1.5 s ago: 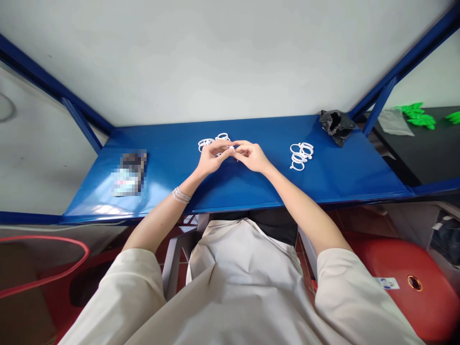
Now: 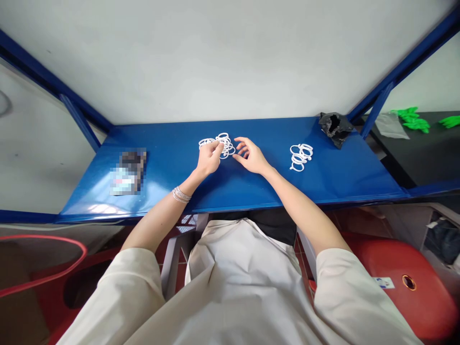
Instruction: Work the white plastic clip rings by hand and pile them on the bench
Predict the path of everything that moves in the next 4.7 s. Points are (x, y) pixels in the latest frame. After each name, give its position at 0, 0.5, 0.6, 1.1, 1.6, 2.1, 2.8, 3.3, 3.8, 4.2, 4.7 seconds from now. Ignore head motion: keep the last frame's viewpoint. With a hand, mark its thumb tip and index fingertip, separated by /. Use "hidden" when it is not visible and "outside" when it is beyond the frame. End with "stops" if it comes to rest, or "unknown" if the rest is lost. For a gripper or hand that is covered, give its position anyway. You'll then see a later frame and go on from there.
white plastic clip ring: (295, 149) (295, 149) (295, 149) (295, 149) (295, 149) (233, 157) (233, 158) (235, 159) (232, 151) stops
left hand: (225, 140)/(215, 156) (227, 143)/(219, 155) (226, 143)/(220, 151) (222, 147)/(220, 145) (228, 148)/(223, 145) (234, 155)/(232, 154) (243, 166)/(227, 166) (238, 154)/(219, 166) (234, 149)/(225, 159) (233, 146)/(229, 147) (231, 144)/(229, 153)
right hand: (231, 157)/(232, 142) (237, 153)/(236, 144) (249, 147)/(248, 140) (272, 148)/(275, 134) (245, 158)/(239, 152) (230, 165)/(234, 166) (232, 159)/(240, 166) (231, 138)/(247, 162) (234, 137)/(239, 157) (226, 156)/(229, 161) (223, 157)/(238, 167)

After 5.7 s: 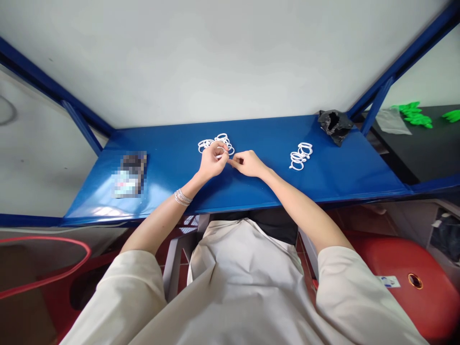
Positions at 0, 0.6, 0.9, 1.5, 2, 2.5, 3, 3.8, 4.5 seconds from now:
white plastic clip ring: (305, 147) (282, 147) (271, 148) (250, 148) (234, 159) (232, 158) (232, 156) (233, 161) (233, 162)
left hand: (232, 151)/(226, 152) (223, 148)/(221, 146) (224, 149)/(222, 146) (222, 152)/(218, 144) (236, 157)/(233, 152) (232, 155)/(232, 152) (233, 155)/(232, 153) (230, 158)/(233, 155) (229, 161)/(228, 160)
right hand: (221, 162)/(237, 168) (292, 143)/(295, 139) (295, 146)/(293, 140) (244, 152)/(241, 144) (234, 155)/(235, 151) (232, 157)/(234, 157) (233, 155)/(234, 157) (233, 159)/(234, 161) (231, 160)/(232, 162)

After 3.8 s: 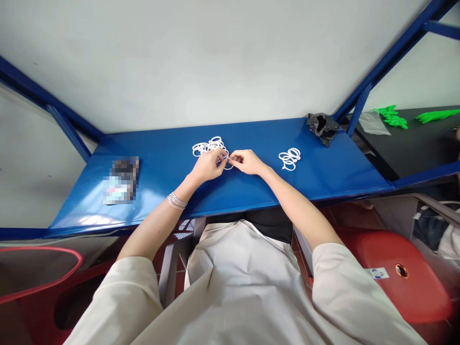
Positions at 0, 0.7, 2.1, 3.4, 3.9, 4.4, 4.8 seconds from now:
white plastic clip ring: (228, 163) (228, 164) (226, 159) (228, 155) (227, 154) (223, 155) (221, 156)
right hand: (227, 161)/(229, 164) (225, 162)/(226, 165) (225, 158)/(229, 160) (225, 154)/(228, 158) (224, 153)/(227, 157) (226, 152)/(227, 159) (222, 155)/(228, 152)

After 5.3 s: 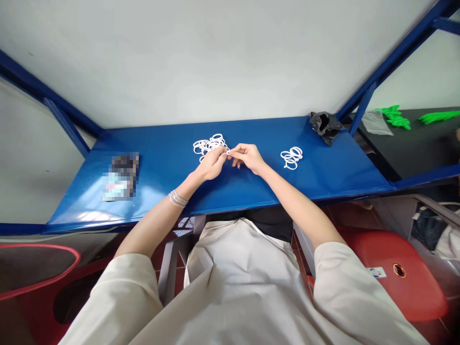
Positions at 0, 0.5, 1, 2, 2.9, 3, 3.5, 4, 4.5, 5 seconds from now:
white plastic clip ring: hidden hidden hidden hidden (242, 150) (241, 152) (235, 156) (229, 156) (227, 161) (229, 154)
left hand: (227, 152)/(228, 159) (231, 154)/(224, 161) (226, 151)/(212, 162) (216, 151)/(216, 147) (232, 161)/(232, 155) (234, 164)/(235, 157) (234, 165)/(239, 162) (231, 156)/(230, 158) (240, 165)/(234, 170) (232, 153)/(232, 159)
right hand: (225, 154)/(231, 155) (226, 150)/(230, 153) (223, 158)/(228, 161) (267, 152)/(270, 145) (239, 147)/(236, 146) (238, 147)/(236, 145) (236, 151)/(232, 150) (229, 149)/(232, 156) (226, 151)/(235, 165) (229, 146)/(231, 155)

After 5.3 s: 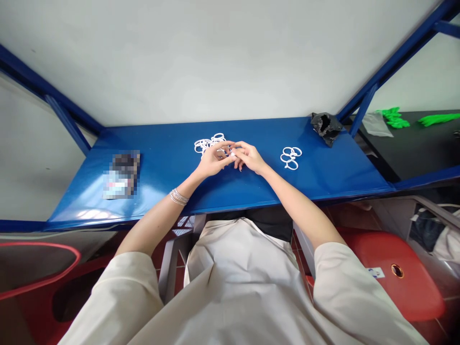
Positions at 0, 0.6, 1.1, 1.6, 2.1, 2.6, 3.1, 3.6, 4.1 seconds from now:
white plastic clip ring: (230, 152) (229, 150) (226, 149) (217, 146) hidden hidden hidden hidden hidden
white plastic clip ring: (296, 151) (296, 151) (296, 151) (296, 151) (296, 151) (296, 151) (278, 141) (238, 153) (232, 154)
left hand: (236, 157)/(234, 149) (235, 154)/(236, 144) (228, 145)/(228, 150) (218, 139)/(221, 147) (218, 139)/(208, 155) (217, 144)/(213, 149) (216, 147)/(213, 143) (236, 163)/(232, 156) (236, 157)/(233, 157)
right hand: (229, 149)/(230, 149) (231, 140)/(233, 147) (229, 141)/(232, 148) (229, 143)/(232, 150) (228, 151)/(231, 153) (269, 146)/(271, 141) (273, 143)/(270, 135) (231, 147)/(236, 148) (233, 144)/(233, 150)

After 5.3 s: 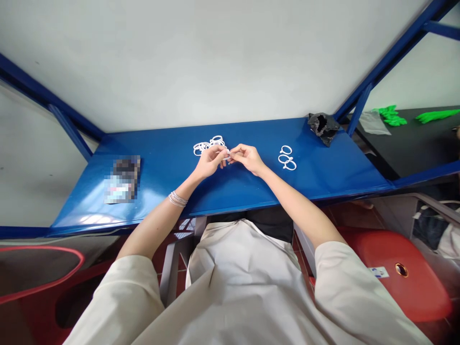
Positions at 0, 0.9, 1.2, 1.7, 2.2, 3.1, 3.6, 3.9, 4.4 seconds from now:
white plastic clip ring: (286, 149) (286, 149) (286, 149) (269, 150) (251, 150) (231, 160) (232, 159) (235, 159) (238, 159)
left hand: (229, 150)/(227, 156) (225, 150)/(213, 161) (223, 152)/(213, 162) (217, 149)/(215, 150) (219, 152)/(216, 148) (234, 163)/(232, 160) (233, 163)/(228, 160) (238, 169)/(234, 165) (235, 166)/(235, 166)
right hand: (227, 154)/(230, 155) (227, 157)/(227, 153) (238, 153)/(236, 149) (275, 153)/(273, 141) (244, 155)/(241, 148) (232, 163)/(233, 153) (232, 167)/(234, 154) (232, 168)/(234, 155) (229, 168)/(242, 157)

